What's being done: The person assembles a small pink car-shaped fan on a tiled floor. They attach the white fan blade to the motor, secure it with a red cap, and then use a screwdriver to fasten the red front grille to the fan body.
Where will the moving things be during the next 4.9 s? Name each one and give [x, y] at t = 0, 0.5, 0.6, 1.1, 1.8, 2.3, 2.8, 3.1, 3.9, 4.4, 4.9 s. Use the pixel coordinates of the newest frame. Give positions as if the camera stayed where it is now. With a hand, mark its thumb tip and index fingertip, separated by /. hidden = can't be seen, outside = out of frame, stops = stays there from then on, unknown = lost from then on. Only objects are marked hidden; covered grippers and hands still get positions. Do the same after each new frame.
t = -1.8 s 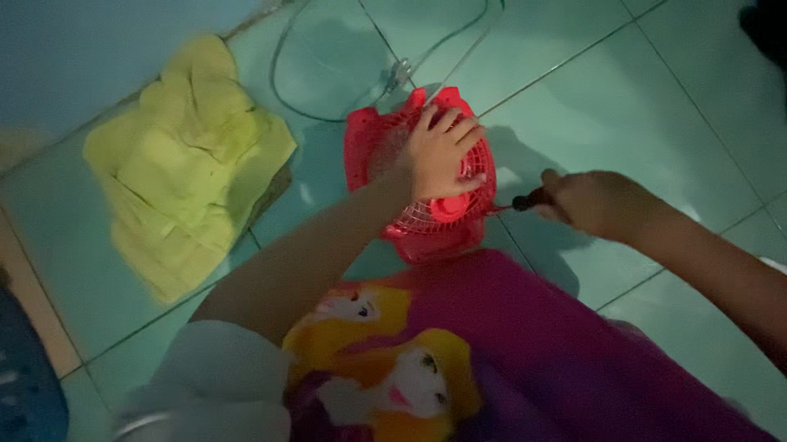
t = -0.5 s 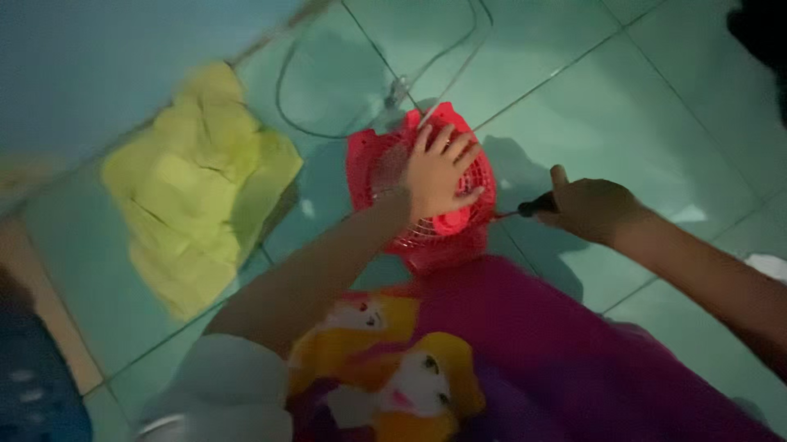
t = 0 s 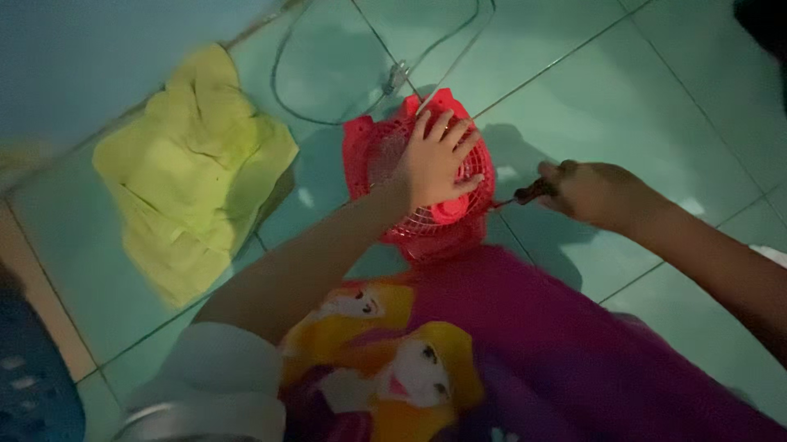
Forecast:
right hand: [536, 203]/[550, 186] [539, 208]/[561, 182] [548, 201]/[553, 179] [557, 195]/[550, 179] [541, 199]/[590, 221] [560, 213]/[571, 193] [544, 184]/[580, 189] [556, 202]/[567, 185] [546, 204]/[545, 180] [536, 201]/[576, 197] [544, 201]/[554, 181]

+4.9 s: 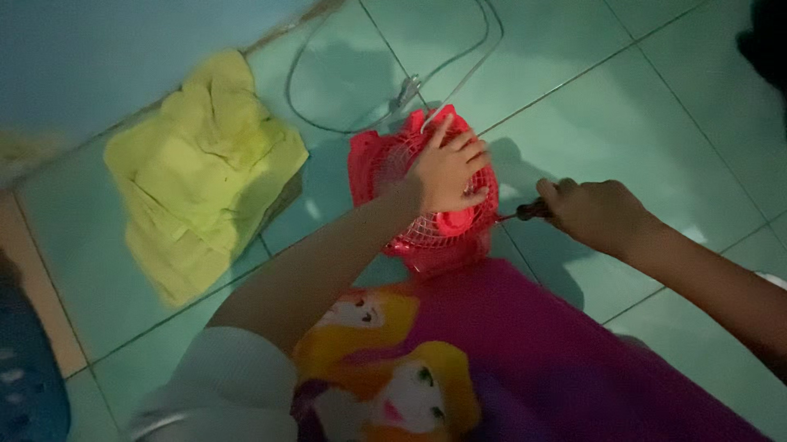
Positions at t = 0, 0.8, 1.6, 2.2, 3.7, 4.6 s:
right hand: [547, 220]/[558, 200] [528, 212]/[557, 205] [545, 202]/[579, 216] [546, 219]/[575, 198] [529, 228]/[568, 218] [544, 221]/[539, 194]

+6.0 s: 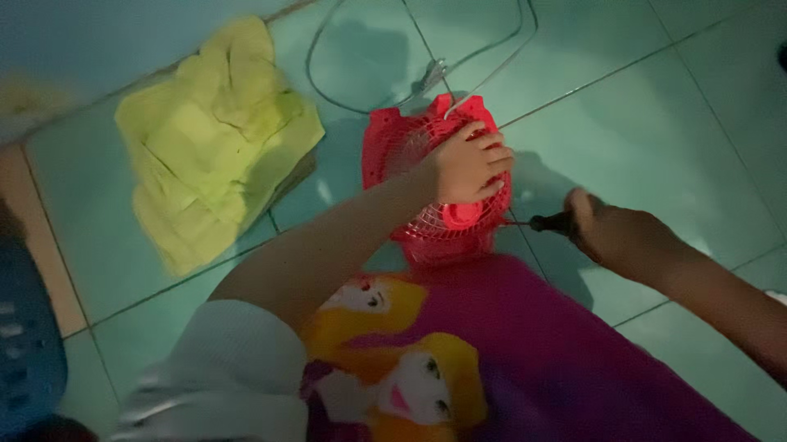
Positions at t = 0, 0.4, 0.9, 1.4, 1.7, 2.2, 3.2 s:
black-handled screwdriver: [542, 223] [538, 230] [541, 218] [540, 222] [534, 217] [543, 220] [592, 209]
left hand: [499, 188]/[509, 162] [498, 185]/[504, 161] [499, 178]/[502, 157] [498, 177]/[501, 158] [498, 179]/[502, 156] [500, 180]/[501, 159] [500, 169]/[500, 156]
right hand: [572, 240]/[578, 215] [548, 242]/[564, 232] [550, 229]/[572, 217] [559, 227]/[558, 205] [544, 220]/[567, 210] [555, 232]/[574, 217] [602, 235]/[611, 208]

